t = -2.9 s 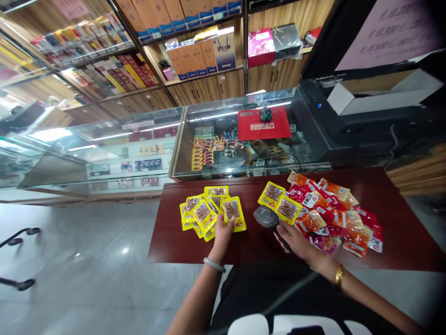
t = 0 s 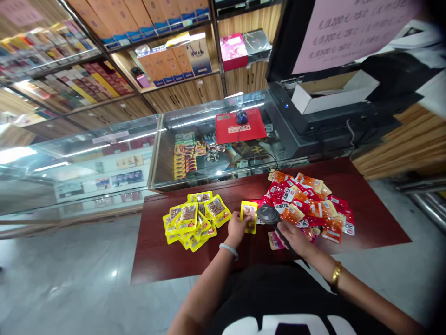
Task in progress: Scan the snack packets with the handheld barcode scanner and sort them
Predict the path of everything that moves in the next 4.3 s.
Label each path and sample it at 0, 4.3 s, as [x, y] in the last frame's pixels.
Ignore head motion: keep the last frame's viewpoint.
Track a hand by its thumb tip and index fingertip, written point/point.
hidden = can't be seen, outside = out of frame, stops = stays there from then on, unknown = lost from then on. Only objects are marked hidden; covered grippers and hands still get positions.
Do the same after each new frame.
handheld barcode scanner: [272, 221] [313, 239]
yellow snack packet: [249, 216] [214, 211]
right hand: [277, 222]/[279, 233] [320, 236]/[315, 249]

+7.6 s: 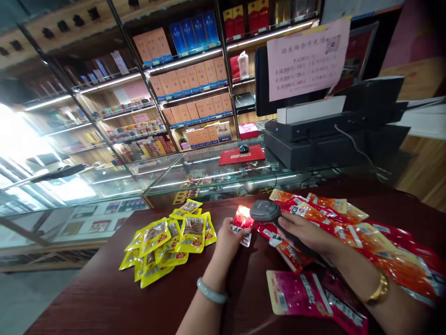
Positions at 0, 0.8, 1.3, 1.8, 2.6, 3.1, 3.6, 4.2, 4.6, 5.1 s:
handheld barcode scanner: [275, 218] [285, 218] [278, 222] [291, 208] [299, 204] [287, 214] [286, 215] [282, 222] [286, 217] [292, 212]
red and white snack packet: [242, 224] [218, 217] [218, 217] [218, 217] [218, 217] [218, 217] hidden hidden hidden hidden
red and white snack packet: [268, 232] [269, 227] [242, 213] [235, 215] [223, 216] [223, 216] hidden hidden hidden hidden
red and white snack packet: hidden hidden hidden [284, 222] [273, 214] [258, 228] [232, 221] [235, 222] stops
red and white snack packet: hidden hidden [295, 249] [295, 249] [295, 249] [295, 249] [295, 249] [264, 245] [252, 240] [237, 239]
left hand: [249, 230]/[237, 226] [267, 231]/[256, 225] [238, 213]/[235, 214] [245, 210]/[239, 209] [260, 213]/[252, 217] [253, 217]/[246, 220] [226, 210]/[217, 207] [251, 239]/[242, 235] [244, 230]/[231, 216] unknown
right hand: [275, 219]/[280, 232] [284, 212]/[289, 225] [280, 216]/[283, 231] [295, 205]/[296, 223] [301, 198]/[303, 216] [290, 209]/[293, 226] [289, 210]/[291, 225] [285, 217]/[287, 232] [289, 212]/[292, 227] [294, 206]/[294, 222]

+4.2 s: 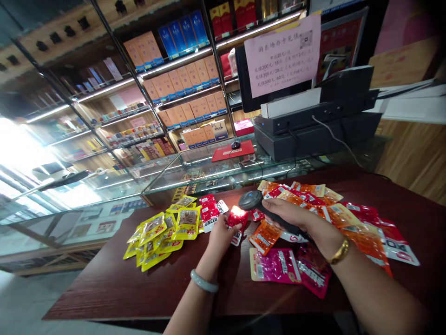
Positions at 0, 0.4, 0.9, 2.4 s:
handheld barcode scanner: [260, 206] [263, 202] [268, 197] [262, 205]
red and white snack packet: [236, 222] [229, 221] [220, 222] hidden
red and white snack packet: [256, 215] [256, 215] hidden [218, 211]
orange snack packet: [266, 235] [266, 235] [266, 235] [239, 221]
left hand: [238, 225]/[230, 222] [232, 217]/[220, 206] unknown
right hand: [260, 200]/[265, 214] [264, 197]/[269, 210] [268, 191]/[271, 205] [264, 201]/[262, 213]

